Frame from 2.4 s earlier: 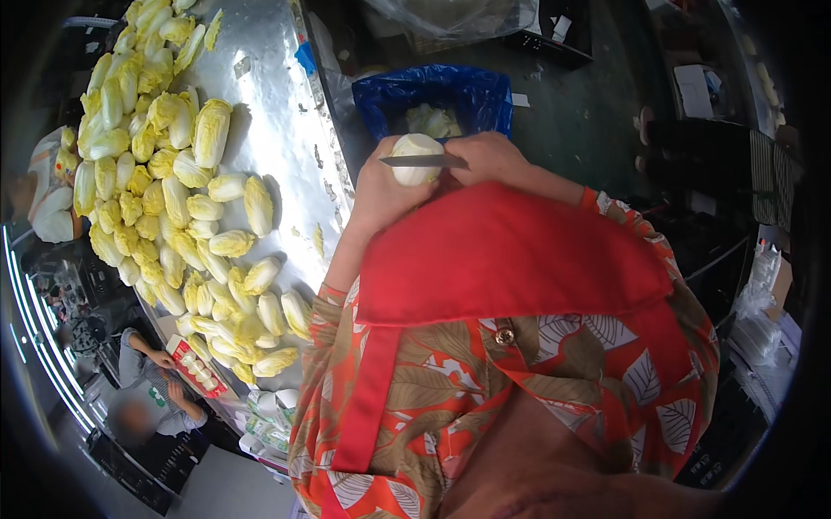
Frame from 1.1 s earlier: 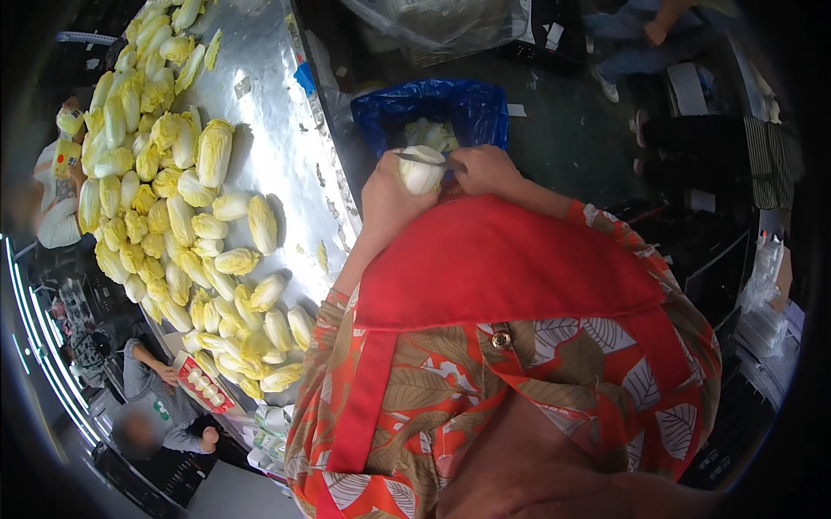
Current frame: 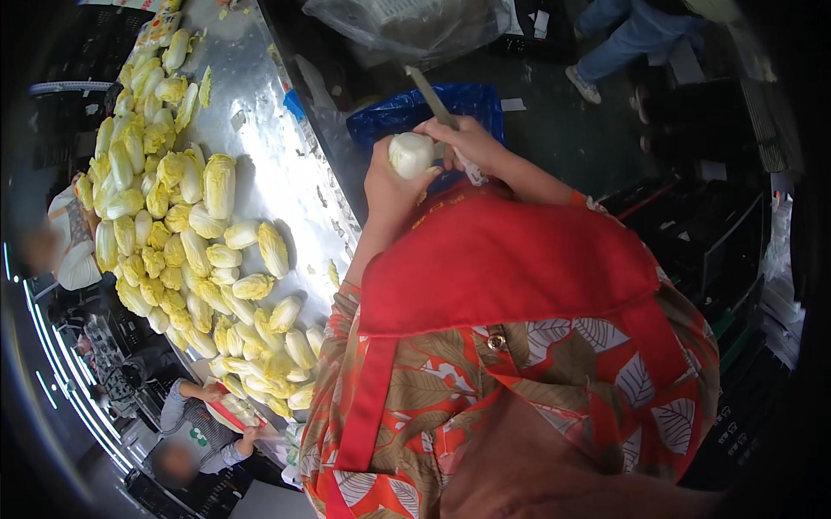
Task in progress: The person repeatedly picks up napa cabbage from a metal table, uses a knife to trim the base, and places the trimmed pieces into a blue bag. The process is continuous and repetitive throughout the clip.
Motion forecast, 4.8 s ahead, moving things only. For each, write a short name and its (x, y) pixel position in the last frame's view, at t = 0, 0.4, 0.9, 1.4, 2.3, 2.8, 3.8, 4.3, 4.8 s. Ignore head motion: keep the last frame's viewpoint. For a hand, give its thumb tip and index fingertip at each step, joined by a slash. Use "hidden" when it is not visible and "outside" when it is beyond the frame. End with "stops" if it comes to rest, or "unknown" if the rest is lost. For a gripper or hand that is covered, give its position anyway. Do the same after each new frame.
kitchen knife: (439, 110) (452, 107) (425, 114) (430, 127) (436, 125) (447, 99) (448, 107) (421, 118) (460, 108)
baby napa cabbage: (412, 157) (384, 158) (398, 162) (420, 169) (425, 172) (367, 149) (418, 138) (414, 145) (407, 144)
left hand: (435, 169)/(399, 140) (389, 142)/(358, 131) (366, 138)/(383, 127) (417, 152)/(403, 131) (427, 166)/(397, 134) (339, 143)/(353, 114) (418, 124)/(397, 112) (408, 135)/(391, 112) (394, 133)/(385, 122)
right hand: (426, 130)/(422, 134) (447, 145)/(439, 136) (416, 152)/(413, 134) (434, 168)/(427, 151) (445, 165)/(438, 141) (440, 136)/(447, 106) (432, 144)/(431, 111) (435, 150)/(426, 117) (454, 136)/(460, 117)

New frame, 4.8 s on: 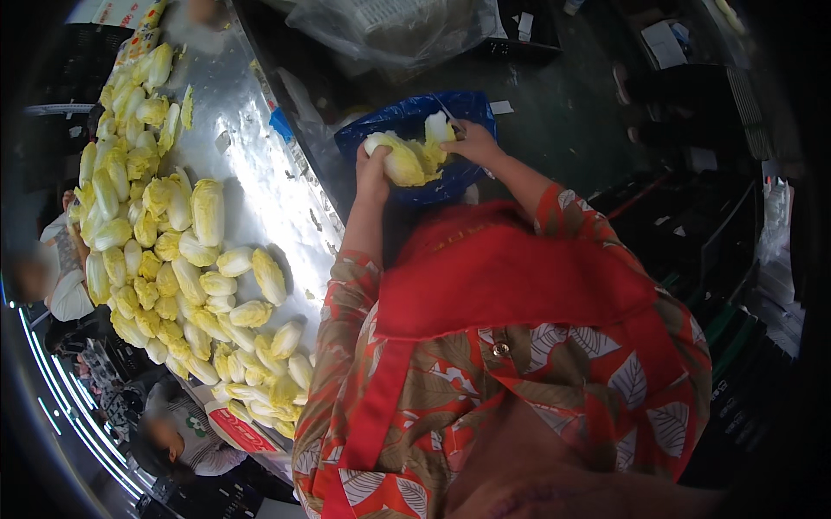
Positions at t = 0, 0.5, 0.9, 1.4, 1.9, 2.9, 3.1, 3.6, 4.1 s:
kitchen knife: (451, 118) (458, 180) (442, 130) (431, 118) (427, 116) (418, 111) (409, 112) (418, 111) (444, 108)
baby napa cabbage: (399, 158) (384, 157) (409, 155) (409, 166) (421, 175) (401, 168) (395, 174) (419, 171) (438, 171)
left hand: (385, 148)/(375, 136) (366, 144)/(383, 132) (388, 142)/(388, 121) (408, 162)/(393, 141) (411, 165)/(400, 138) (407, 162)/(380, 132) (406, 171)/(373, 137) (435, 168)/(389, 132) (449, 165)/(401, 128)
right hand: (447, 147)/(451, 127) (478, 190)/(468, 180) (431, 155)/(425, 148) (426, 173)/(417, 149) (434, 161)/(420, 136) (417, 161)/(400, 133) (410, 166)/(393, 141) (435, 160)/(407, 138) (457, 162)/(429, 134)

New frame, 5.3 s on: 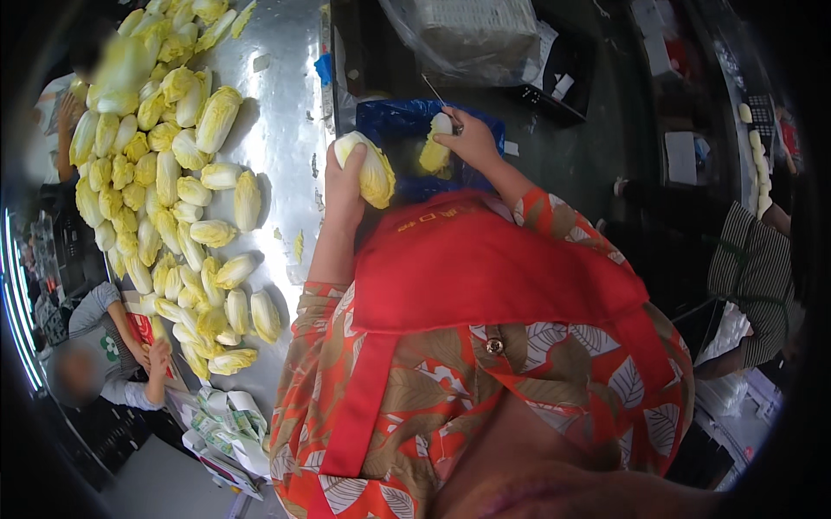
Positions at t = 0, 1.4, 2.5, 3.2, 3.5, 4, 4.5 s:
kitchen knife: (441, 101) (420, 131) (425, 130) (424, 142) (416, 143) (450, 124) (432, 152)
baby napa cabbage: (367, 170) (409, 179) (407, 172) (416, 189) (413, 179) (388, 183) (310, 179)
left hand: (363, 147)/(359, 138) (414, 186)/(390, 128) (400, 165)/(401, 150) (406, 181)/(413, 165) (421, 189)/(406, 147) (398, 173)/(399, 160) (323, 174)/(315, 164)
right hand: (441, 135)/(446, 113) (434, 165)/(423, 141) (415, 176)/(415, 151) (431, 183)/(415, 158) (429, 176)/(418, 150) (446, 155)/(452, 133) (433, 178)/(428, 168)

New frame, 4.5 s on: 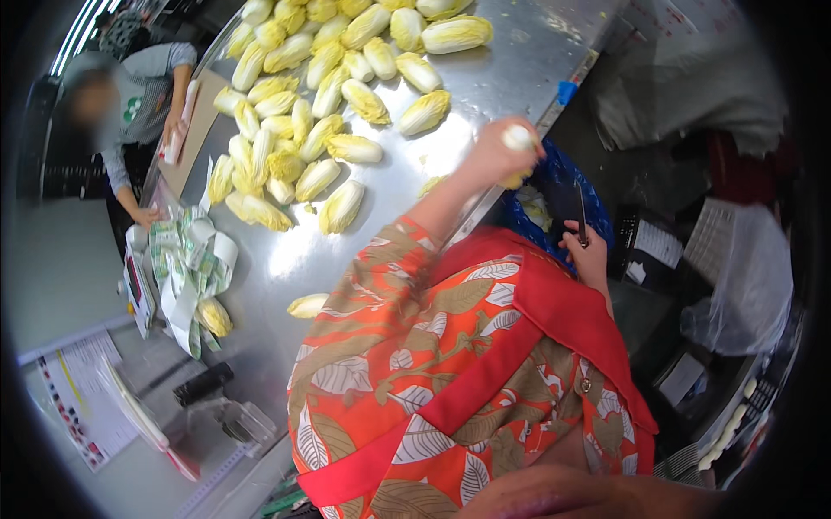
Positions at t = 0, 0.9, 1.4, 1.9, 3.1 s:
kitchen knife: (582, 218) (573, 235) (574, 244) (610, 180) (555, 244)
large napa cabbage: (456, 35) (456, 35) (472, 38) (567, 163) (562, 232)
left hand: (530, 158)/(531, 145) (329, 61)/(318, 65) (454, 61)/(450, 31) (547, 178)/(573, 115) (553, 262)/(565, 230)
right hand: (567, 235)/(567, 225) (563, 258)/(563, 247) (564, 262)/(564, 252) (593, 186)/(582, 166) (566, 259)/(565, 250)

